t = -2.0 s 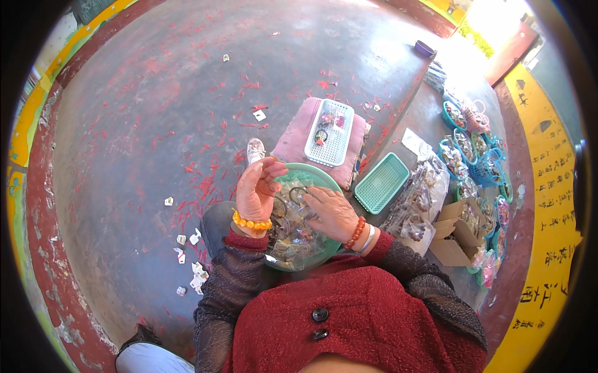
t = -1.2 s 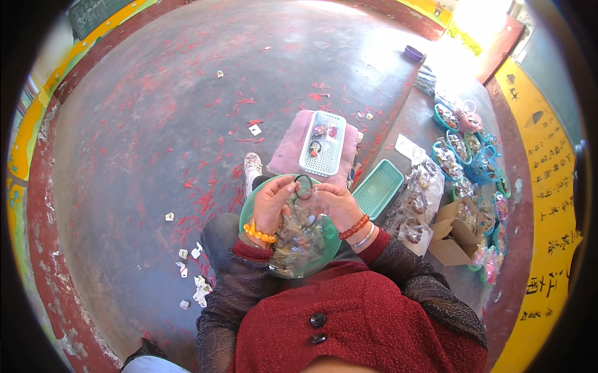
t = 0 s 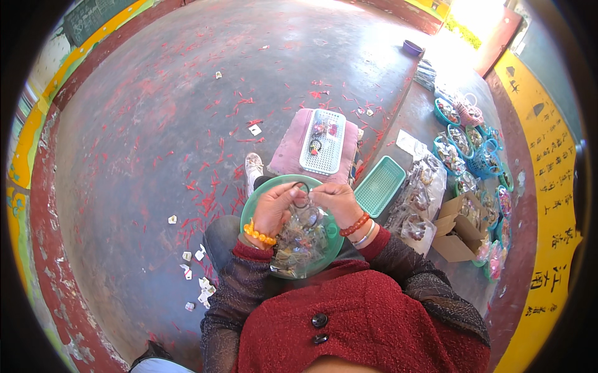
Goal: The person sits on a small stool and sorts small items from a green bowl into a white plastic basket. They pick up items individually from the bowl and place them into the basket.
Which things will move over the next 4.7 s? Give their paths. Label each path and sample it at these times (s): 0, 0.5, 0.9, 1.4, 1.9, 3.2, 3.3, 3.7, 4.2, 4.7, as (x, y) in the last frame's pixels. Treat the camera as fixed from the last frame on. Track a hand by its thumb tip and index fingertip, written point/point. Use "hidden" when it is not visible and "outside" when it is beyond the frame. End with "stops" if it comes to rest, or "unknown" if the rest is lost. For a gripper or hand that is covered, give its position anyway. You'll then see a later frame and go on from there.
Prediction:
bagged black hair tie: (300, 195) (307, 184) (322, 157) (330, 150) (323, 147) (328, 146) stops
bagged black hair tie with charm: hidden hidden hidden hidden hidden (272, 215) (272, 215) (279, 212) (292, 195) (287, 198)
left hand: (295, 190)/(302, 189) (304, 202)/(309, 204) (292, 192)/(300, 191) (295, 193)/(304, 192) (296, 194)/(304, 193) (211, 183)/(225, 172) (214, 182)/(229, 171) (226, 180)/(241, 172) (284, 183)/(288, 177) (275, 181)/(285, 184)
right hand: (313, 194)/(311, 195) (322, 184)/(320, 187) (330, 158)/(332, 161) (325, 151)/(324, 156) (322, 156)/(321, 152) (296, 217)/(296, 207) (285, 217)/(289, 207) (286, 210)/(290, 208) (305, 195)/(305, 195) (303, 207)/(302, 209)

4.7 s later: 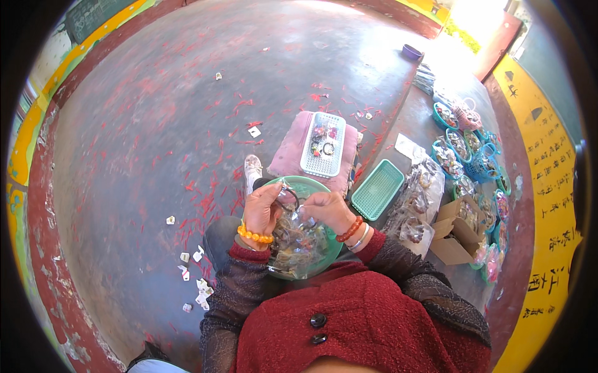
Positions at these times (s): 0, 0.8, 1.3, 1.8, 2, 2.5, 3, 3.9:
bagged black hair tie with charm: (288, 200) (322, 153) (318, 150) (314, 150) (313, 149) (316, 145) stops
bagged dark hair tie: hidden hidden hidden hidden hidden (308, 216) (309, 222) (319, 197)
left hand: (277, 183)/(286, 186) (273, 182)/(284, 181) (276, 184)/(286, 183) (274, 185)/(285, 183) (274, 186)/(284, 185) (237, 181)/(249, 174) (247, 181)/(262, 175) (311, 218)/(317, 215)
right hand: (304, 209)/(303, 211) (329, 158)/(329, 161) (320, 155)/(322, 160) (317, 160)/(321, 162) (315, 161)/(321, 159) (331, 157)/(328, 158) (318, 217)/(316, 203) (334, 184)/(330, 186)

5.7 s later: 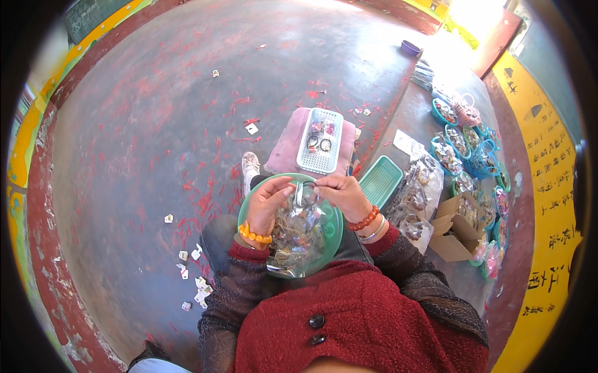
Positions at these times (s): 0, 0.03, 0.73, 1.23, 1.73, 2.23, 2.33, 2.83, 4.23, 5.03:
bagged dark hair tie: (305, 196) (304, 198) (305, 201) (305, 202) (305, 203) (306, 204) (304, 202) (309, 205) (289, 190) (292, 198)
left hand: (287, 189)/(290, 179) (290, 190)/(293, 182) (291, 191)/(299, 189) (294, 191)/(303, 197) (290, 190)/(301, 195) (292, 194)/(302, 197) (292, 193)/(302, 196) (302, 200)/(310, 202) (277, 184)/(283, 184) (282, 186)/(287, 187)
right hand: (318, 190)/(312, 188) (316, 193)/(311, 190) (315, 195)/(308, 188) (314, 195)/(307, 189) (313, 196)/(306, 191) (314, 196)/(306, 190) (316, 193)/(308, 187) (312, 197)/(310, 197) (309, 198)/(304, 198) (313, 203)/(311, 202)

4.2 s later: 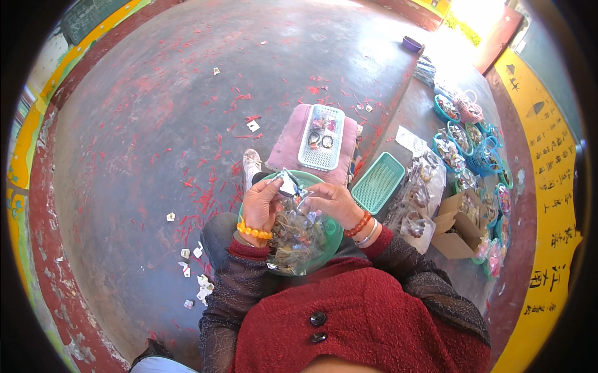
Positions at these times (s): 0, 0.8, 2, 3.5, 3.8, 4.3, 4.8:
bagged dark hair tie: (289, 187) (292, 196) (326, 144) stops
bagged pale hair tie: hidden hidden hidden hidden (296, 256) (300, 236) (303, 209)
left hand: (278, 182)/(283, 182) (282, 184)/(288, 184) (271, 180)/(285, 180) (256, 201)/(252, 204) (254, 192)/(250, 184) (261, 186)/(270, 180) (271, 191)/(284, 188)
right hand: (309, 196)/(305, 195) (314, 200)/(312, 200) (330, 151)/(329, 148) (314, 219)/(309, 209) (300, 264)/(299, 253) (312, 234)/(312, 234) (319, 202)/(317, 203)

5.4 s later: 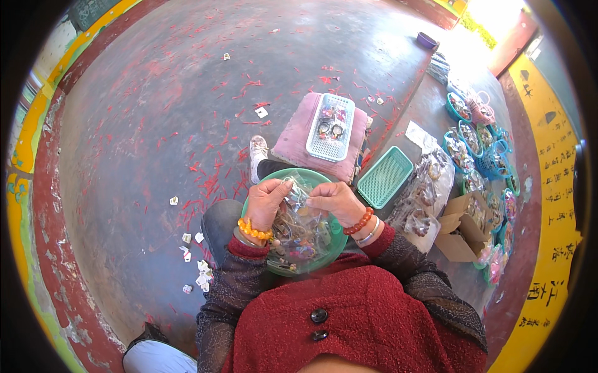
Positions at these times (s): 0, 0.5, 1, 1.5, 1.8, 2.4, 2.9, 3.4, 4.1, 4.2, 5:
bagged pale hair tie: (297, 198) (304, 194) (333, 131) (325, 130) stops
bagged pink and purple hair tie: (304, 252) (304, 252) (304, 252) (304, 252) (304, 252) (304, 252) (302, 246) (306, 218) (300, 194) (300, 195) (303, 186)
left hand: (288, 183)/(292, 190) (288, 182)/(294, 187) (282, 179)/(292, 180) (290, 182)/(297, 184) (289, 182)/(297, 184) (251, 173)/(262, 174) (258, 174)/(270, 175) (262, 174)/(275, 176) (288, 181)/(294, 180) (290, 182)/(296, 182) (282, 173)/(295, 176)
right hand: (309, 201)/(307, 202) (319, 195)/(317, 196) (346, 136)/(345, 136) (333, 139)/(334, 140) (331, 136)/(331, 138) (316, 233)/(312, 222) (310, 251)/(308, 243) (316, 215)/(311, 209) (312, 197)/(309, 196) (313, 197)/(311, 198) (323, 188)/(318, 193)

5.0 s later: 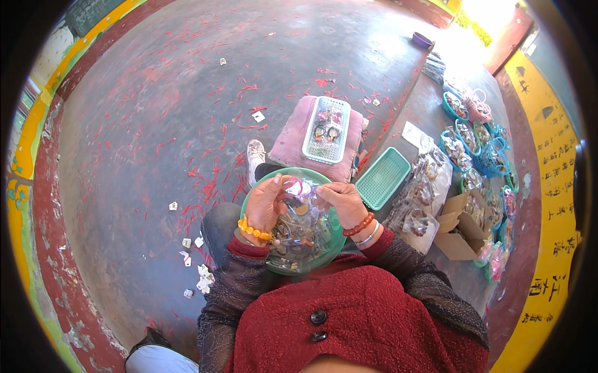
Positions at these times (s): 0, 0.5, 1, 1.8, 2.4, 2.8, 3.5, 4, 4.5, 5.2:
bagged pink and purple hair tie: (299, 189) (298, 189) (308, 199) (329, 137) (319, 150) stops
clear packet with dark hair tie: hidden hidden hidden hidden hidden hidden hidden (299, 234) (301, 191) (309, 197)
left hand: (278, 176)/(291, 179) (281, 180)/(294, 182) (296, 190)/(304, 193) (284, 183)/(294, 184) (288, 186)/(297, 187) (284, 185)/(295, 186) (235, 176)/(249, 172) (244, 177)/(259, 175) (274, 182)/(289, 181) (308, 201)/(314, 205)
right hand: (319, 190)/(315, 195) (316, 191)/(312, 196) (312, 189)/(311, 187) (343, 140)/(343, 139) (330, 146)/(327, 144) (333, 152)/(326, 145) (320, 241)/(312, 230) (315, 250)/(307, 240) (320, 198)/(313, 200) (320, 185)/(315, 187)

